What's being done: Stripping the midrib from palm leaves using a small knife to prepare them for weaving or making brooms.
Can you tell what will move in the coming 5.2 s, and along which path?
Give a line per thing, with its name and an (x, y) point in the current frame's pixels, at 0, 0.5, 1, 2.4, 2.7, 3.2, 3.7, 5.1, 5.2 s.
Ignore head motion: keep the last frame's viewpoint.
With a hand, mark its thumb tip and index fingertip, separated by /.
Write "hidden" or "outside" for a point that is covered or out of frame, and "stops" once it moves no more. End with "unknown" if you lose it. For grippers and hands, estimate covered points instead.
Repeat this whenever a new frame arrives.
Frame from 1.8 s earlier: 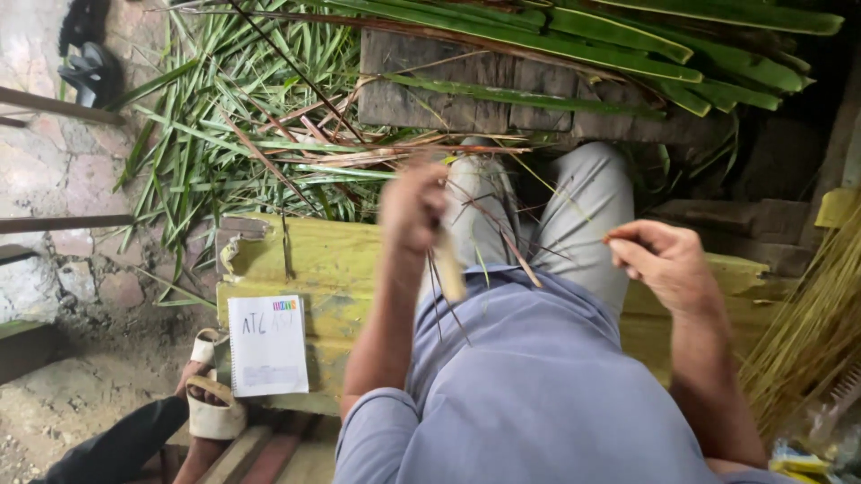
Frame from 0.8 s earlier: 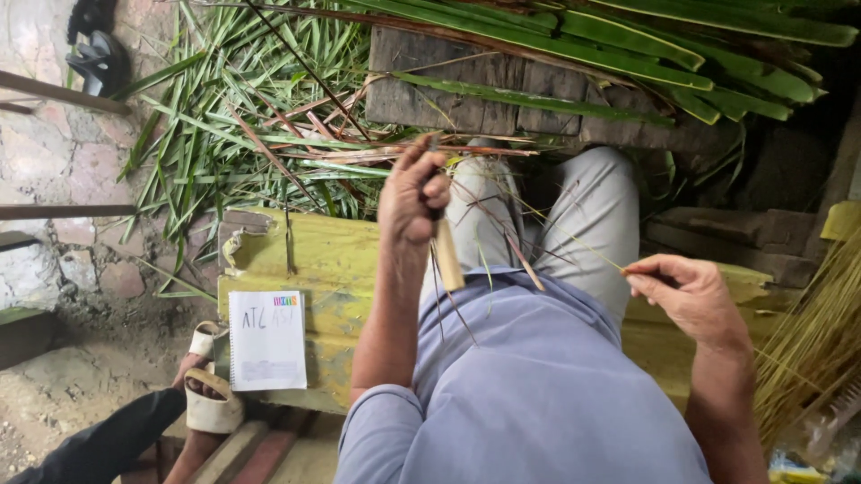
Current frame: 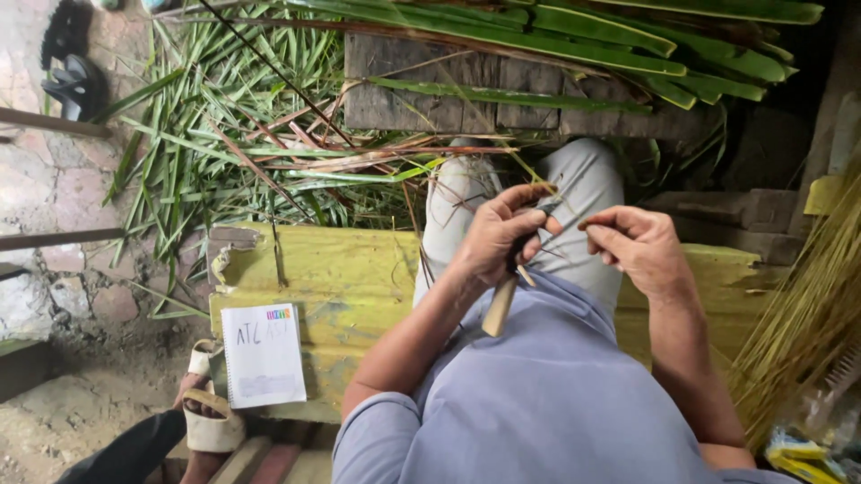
small wooden-handled knife: (511, 269) (432, 235) (375, 231) (321, 199) (362, 222) (362, 244) (362, 251) (404, 258) (417, 259)
thin palm midrib: (541, 186) (552, 221) (559, 141) hidden hidden hidden hidden hidden hidden
left hand: (540, 216)/(543, 188) (423, 158)/(413, 136) (340, 154)/(343, 156) (278, 129)/(252, 104) (330, 159)/(333, 142) (335, 183)/(340, 173) (335, 194)/(340, 179) (391, 198)/(394, 194) (403, 196)/(407, 192)
right hand: (591, 230)/(588, 223) (614, 254)/(609, 243) (650, 228)/(644, 217) outside (788, 94)/(786, 80) (542, 189)/(543, 174) (510, 211)/(508, 185) (510, 184)/(511, 160) (502, 180)/(505, 162)

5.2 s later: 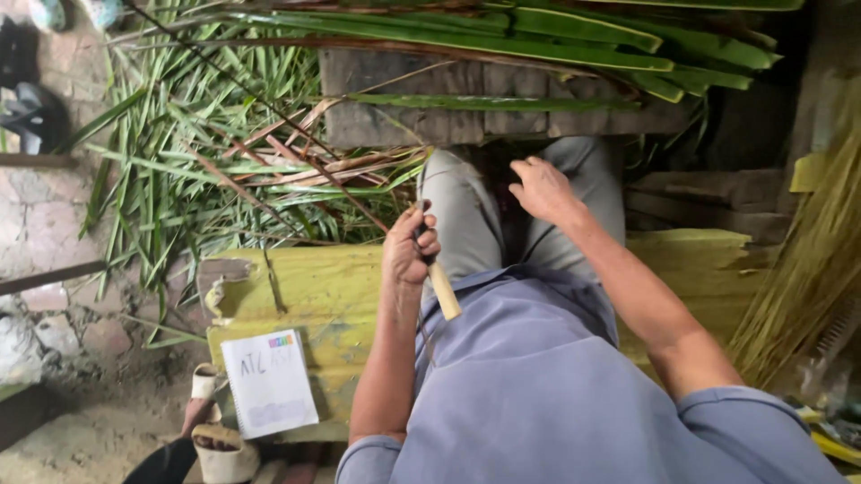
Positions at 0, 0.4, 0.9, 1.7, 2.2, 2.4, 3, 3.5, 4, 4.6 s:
small wooden-handled knife: (435, 269) (457, 262) stops
narrow green palm leaf: hidden (508, 48) (514, 48) (507, 21) (503, 69) (506, 73) (503, 84) stops
green palm leaf with yellow midrib: hidden hidden hidden (579, 32) (579, 32) (579, 32) (560, 31) (546, 18) (518, 50) (507, 78)
left hand: (418, 208)/(422, 204) (448, 201)/(452, 195) stops
right hand: (512, 185)/(513, 166) (594, 69)/(591, 59) (593, 60)/(592, 55) (602, 53)/(597, 39) (596, 101)/(584, 92) (600, 107)/(591, 95) (599, 34)/(598, 30) (600, 25)/(602, 21) (594, 60)/(587, 63) (582, 108)/(580, 111)

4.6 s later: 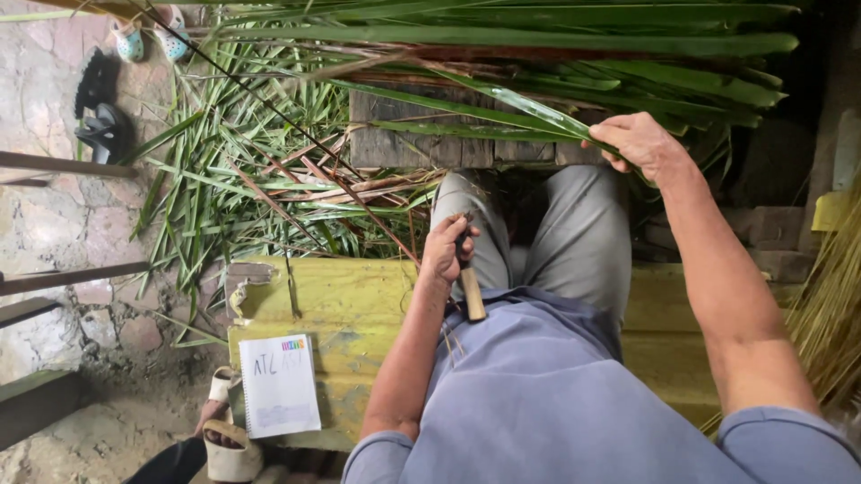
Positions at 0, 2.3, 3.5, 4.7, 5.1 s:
small wooden-handled knife: (467, 273) (366, 206) (491, 262) (497, 265) (490, 260)
green palm leaf with yellow midrib: (518, 104) (550, 138) (438, 116) (420, 136) (405, 144)
left hand: (462, 218)/(461, 216) (334, 105)/(344, 124) (488, 201)/(496, 192) (495, 200)/(497, 192) (496, 208)/(491, 200)
right hand: (592, 131)/(590, 135) (786, 257)/(779, 233) (537, 191)/(530, 208) (518, 194)/(512, 207) (525, 207)/(520, 211)

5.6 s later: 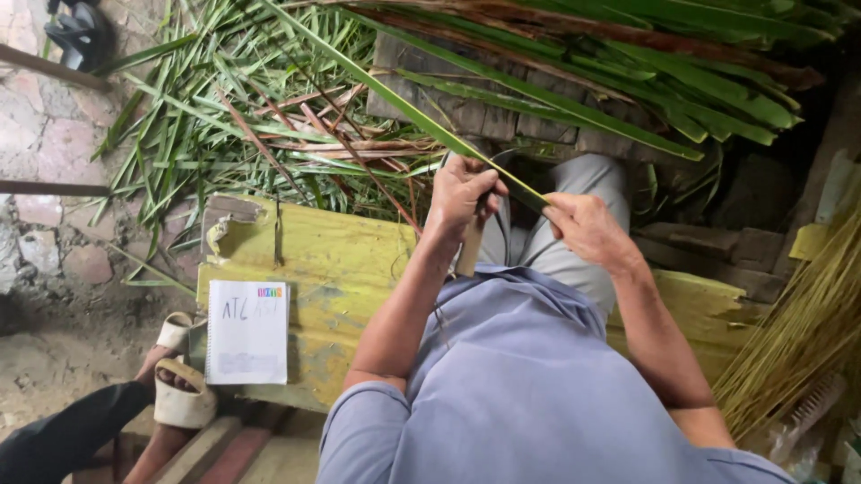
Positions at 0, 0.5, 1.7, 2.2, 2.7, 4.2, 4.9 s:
small wooden-handled knife: (475, 226) (417, 205) (420, 201) (341, 205) (341, 205) (495, 240) (447, 230)
green palm leaf with yellow midrib: (424, 124) (449, 161) (535, 195) (593, 163) (662, 124) (489, 161) (493, 194)
left hand: (492, 173)/(484, 165) (409, 144)/(397, 138) (405, 154)/(399, 155) (310, 176)/(307, 180) (309, 176)/(305, 179) (506, 207)/(498, 192) (444, 175)/(432, 169)
right hand: (551, 211)/(542, 216) (621, 237)/(614, 248) (639, 226)/(622, 214) outside/(850, 172) outside (538, 198)/(537, 189) (536, 214)/(528, 204)

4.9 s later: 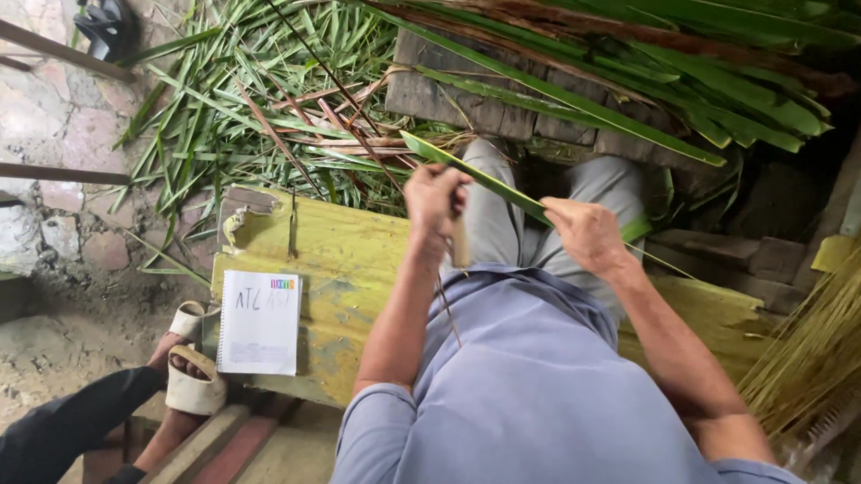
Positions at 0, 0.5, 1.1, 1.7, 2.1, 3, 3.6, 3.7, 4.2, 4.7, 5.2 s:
small wooden-handled knife: (457, 226) (427, 206) (490, 258) (404, 223) (486, 237) (509, 252) (516, 258) (515, 258) (476, 232) (433, 214) (403, 206)
green palm leaf with yellow midrib: (504, 191) (509, 205) (513, 154) (509, 124) (528, 105) (501, 120) (516, 155) (515, 155) (527, 187) (531, 217) (546, 188)
left hand: (456, 170)/(445, 164) (423, 155)/(412, 154) (501, 187)/(508, 183) (379, 169)/(375, 165) (492, 182)/(495, 171) (532, 199)/(537, 178) (536, 202)/(538, 183) (536, 202)/(538, 181) (483, 172)/(477, 153) (427, 153)/(424, 137) (388, 146)/(372, 142)
right hand: (547, 212)/(540, 202) (562, 242)/(548, 230) (550, 204)/(545, 195) (568, 197)/(556, 190) (567, 185)/(560, 181) (552, 196)/(551, 193) (556, 197)/(558, 206) (561, 200)/(556, 201) (572, 229)/(570, 228) (579, 251)/(573, 250) (599, 239)/(593, 233)

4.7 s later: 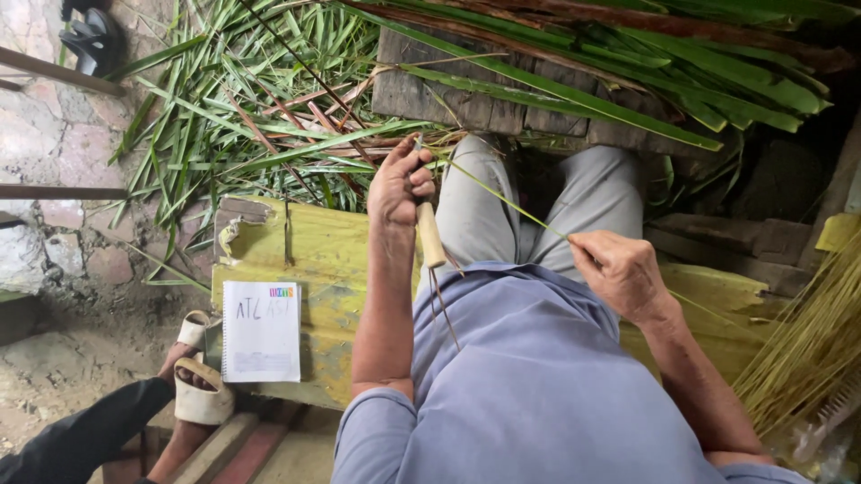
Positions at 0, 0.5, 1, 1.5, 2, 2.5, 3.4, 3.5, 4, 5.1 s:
small wooden-handled knife: (425, 212) (395, 206) (510, 270) (510, 272) (504, 265) (455, 236) (478, 253) (509, 278) (490, 246) (515, 258)
green palm leaf with yellow midrib: (522, 211) (537, 181) (504, 145) (501, 147) (498, 153) (509, 190) (521, 157) (518, 155) (518, 175) (523, 156)
left hand: (417, 151)/(412, 135) (376, 146)/(360, 143) (530, 214)/(537, 189) (532, 217)/(539, 198) (526, 210)/(529, 190) (456, 166)/(452, 148) (489, 187)/(482, 172) (534, 218)/(538, 192) (501, 185)/(504, 163) (534, 200)/(538, 177)
right hand: (572, 243)/(566, 242) (592, 230)/(586, 224) (569, 210)/(563, 207) (559, 214)/(559, 211) (556, 220)/(554, 215) (562, 244)/(561, 236) (580, 224)/(577, 220) (578, 222)/(575, 220) (578, 238)/(573, 232) (578, 220)/(575, 215)

